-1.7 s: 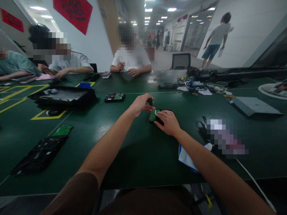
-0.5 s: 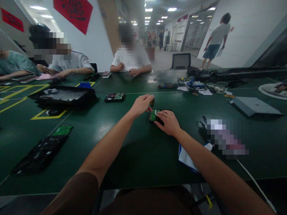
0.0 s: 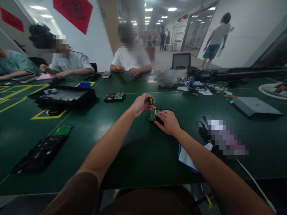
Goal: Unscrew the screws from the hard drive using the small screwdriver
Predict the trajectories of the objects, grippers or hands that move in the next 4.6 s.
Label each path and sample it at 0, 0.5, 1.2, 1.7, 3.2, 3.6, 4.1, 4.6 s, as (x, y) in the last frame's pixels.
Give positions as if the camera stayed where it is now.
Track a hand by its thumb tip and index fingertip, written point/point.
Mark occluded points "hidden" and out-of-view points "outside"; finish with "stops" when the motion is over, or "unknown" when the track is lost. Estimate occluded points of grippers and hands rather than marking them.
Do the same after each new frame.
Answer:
left hand: (150, 95)/(154, 99) (152, 95)/(153, 98) (151, 95)/(152, 97) (151, 95)/(153, 97) (153, 98)/(150, 91) stops

